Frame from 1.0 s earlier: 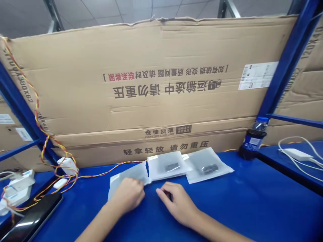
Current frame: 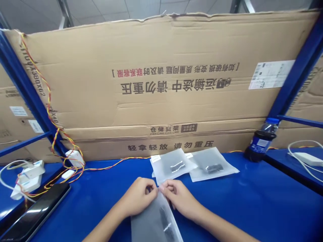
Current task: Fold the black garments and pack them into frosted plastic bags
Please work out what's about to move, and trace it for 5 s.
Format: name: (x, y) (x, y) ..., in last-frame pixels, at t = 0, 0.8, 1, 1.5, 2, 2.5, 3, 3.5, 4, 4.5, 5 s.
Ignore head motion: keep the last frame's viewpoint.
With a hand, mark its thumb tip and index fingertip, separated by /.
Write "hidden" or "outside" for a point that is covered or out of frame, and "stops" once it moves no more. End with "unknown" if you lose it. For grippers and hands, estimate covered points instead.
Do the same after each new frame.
frosted plastic zip bag: (154, 218) (143, 208) (148, 212) (147, 210) (150, 214) (114, 207) (112, 204) stops
black garment: hidden hidden hidden hidden hidden (174, 219) (170, 218) (196, 221) (195, 214) (193, 215) outside
left hand: (158, 192)/(154, 200) (142, 169)/(138, 178) (148, 175)/(146, 186) (150, 172)/(146, 186) (152, 178)/(148, 190) (126, 170)/(122, 175) (153, 196)/(154, 201) (176, 236)/(180, 220) (151, 217)/(159, 198) (152, 200)/(152, 204) outside
right hand: (156, 186)/(161, 195) (156, 191)/(159, 194) (153, 199)/(156, 202) (156, 193)/(151, 192) (154, 211)/(159, 202) (179, 219)/(183, 201) (171, 217)/(171, 226) unknown

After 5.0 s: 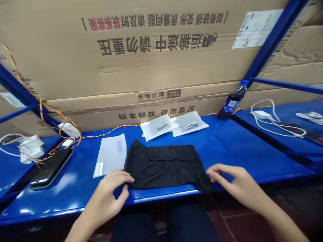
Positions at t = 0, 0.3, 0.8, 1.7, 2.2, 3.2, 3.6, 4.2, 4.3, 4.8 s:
black garment: (166, 165) (168, 167) (165, 181) (165, 180) (167, 181) (169, 163) (151, 166) (176, 163) (173, 164) (162, 168)
left hand: (126, 184)/(134, 183) (155, 160)/(157, 155) (149, 145)/(146, 150) (149, 163)/(148, 163) (135, 213)/(144, 208) (165, 182)/(168, 171) (161, 181)/(167, 170) (157, 184)/(162, 182) (159, 185)/(163, 182) (120, 157)/(117, 155)
right hand: (207, 172)/(209, 178) (187, 159)/(183, 155) (178, 139)/(179, 143) (188, 153)/(186, 152) (218, 193)/(204, 189) (195, 145)/(196, 142) (165, 159)/(164, 161) (191, 149)/(195, 149) (184, 153)/(185, 151) (156, 185)/(158, 159)

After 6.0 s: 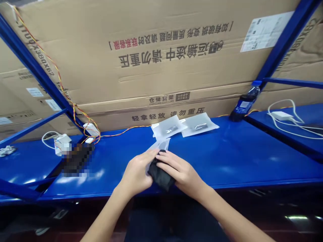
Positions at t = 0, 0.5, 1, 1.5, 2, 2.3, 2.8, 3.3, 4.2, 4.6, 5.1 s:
frosted plastic zip bag: (157, 149) (150, 155) (162, 167) (161, 168) (150, 161) (133, 150) (135, 131) stops
black garment: (161, 173) (165, 172) (168, 172) (172, 172) hidden hidden hidden hidden hidden hidden hidden
frosted plastic zip bag: (168, 128) (168, 128) (168, 128) (168, 128) (168, 128) (168, 128) (168, 125) (158, 163) (156, 162) (147, 154) (152, 165)
left hand: (151, 170)/(163, 152) (151, 173)/(170, 156) (145, 191)/(152, 187) (146, 186)/(152, 188) (138, 180)/(146, 167) (134, 154)/(145, 144) (145, 137)/(147, 127) (155, 137)/(156, 143) (153, 139)/(150, 146) (144, 133)/(141, 140) (150, 135)/(150, 140)
right hand: (169, 170)/(156, 167) (159, 162)/(153, 161) (164, 187)/(158, 182) (164, 189)/(157, 187) (172, 162)/(170, 166) (156, 152)/(159, 155) (173, 127)/(173, 133) (163, 148)/(168, 153) (158, 149)/(165, 154) (163, 161)/(169, 166) (155, 151)/(156, 154)

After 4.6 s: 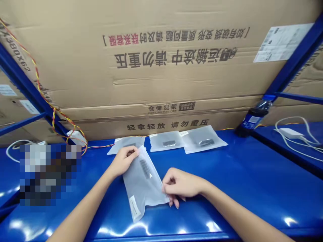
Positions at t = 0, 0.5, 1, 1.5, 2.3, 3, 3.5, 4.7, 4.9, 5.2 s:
frosted plastic zip bag: (143, 183) (150, 200) (156, 196) (124, 181) (103, 179) stops
black garment: hidden hidden hidden (175, 184) (197, 187) (182, 184) (187, 188) (185, 204) (184, 205) (187, 209)
left hand: (140, 150)/(136, 158) (148, 153)/(148, 159) (147, 153)/(149, 155) (130, 150)/(126, 153) (174, 192)/(175, 180) (146, 189)/(146, 181) (158, 205)/(166, 195) (166, 160)/(162, 160) (166, 161)/(163, 159) (166, 194)/(167, 197)
right hand: (165, 193)/(172, 202) (154, 177)/(155, 180) (153, 181)/(156, 177) (177, 183)/(183, 169) (224, 172)/(225, 168) (233, 177)/(233, 171) (237, 185)/(234, 182) (198, 159)/(197, 157) (198, 157)/(198, 156) (220, 180)/(215, 180)

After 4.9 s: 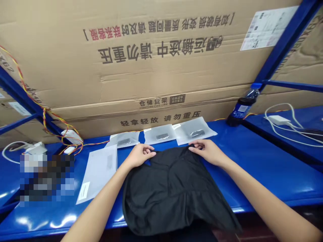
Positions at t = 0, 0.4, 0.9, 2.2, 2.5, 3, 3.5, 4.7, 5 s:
frosted plastic zip bag: (99, 173) (99, 173) (99, 173) (99, 173) (99, 173) (99, 173) (98, 172) (146, 176) (139, 173)
black garment: (174, 192) (173, 194) (174, 199) (169, 179) (172, 180) (163, 181) (162, 187) (160, 207) hidden
left hand: (158, 153)/(155, 152) (154, 182)/(155, 185) (128, 227)/(136, 220) (163, 209)/(169, 199) (148, 207)/(155, 198) (151, 210)/(158, 203) (116, 167)/(111, 164) (140, 204)/(166, 175) (141, 188)/(163, 172)
right hand: (188, 147)/(189, 147) (204, 167)/(201, 167) (233, 213)/(219, 206) (176, 166)/(174, 166) (193, 170)/(202, 175) (170, 180)/(169, 175) (153, 214)/(154, 174) (159, 190)/(148, 184) (156, 175)/(149, 168)

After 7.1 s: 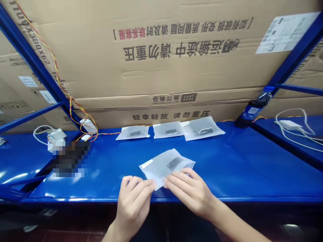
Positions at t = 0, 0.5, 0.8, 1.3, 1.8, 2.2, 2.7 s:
frosted plastic zip bag: (167, 167) (155, 162) (142, 161) (131, 131) (133, 129) stops
frosted plastic bag with black garment inside: (168, 130) (168, 130) (168, 130) (168, 130) (166, 130) (169, 122) (160, 178)
left hand: (149, 185)/(157, 187) (130, 176)/(136, 176) (129, 172)/(130, 169) (135, 171)/(138, 171) (136, 170)/(138, 170) (135, 162)/(136, 163) (162, 146)/(160, 149)
right hand: (172, 185)/(167, 184) (186, 162)/(181, 163) (162, 160)/(147, 153) (130, 139)/(131, 128) (174, 134)/(169, 130) (183, 120)/(175, 120) (164, 148)/(161, 149)

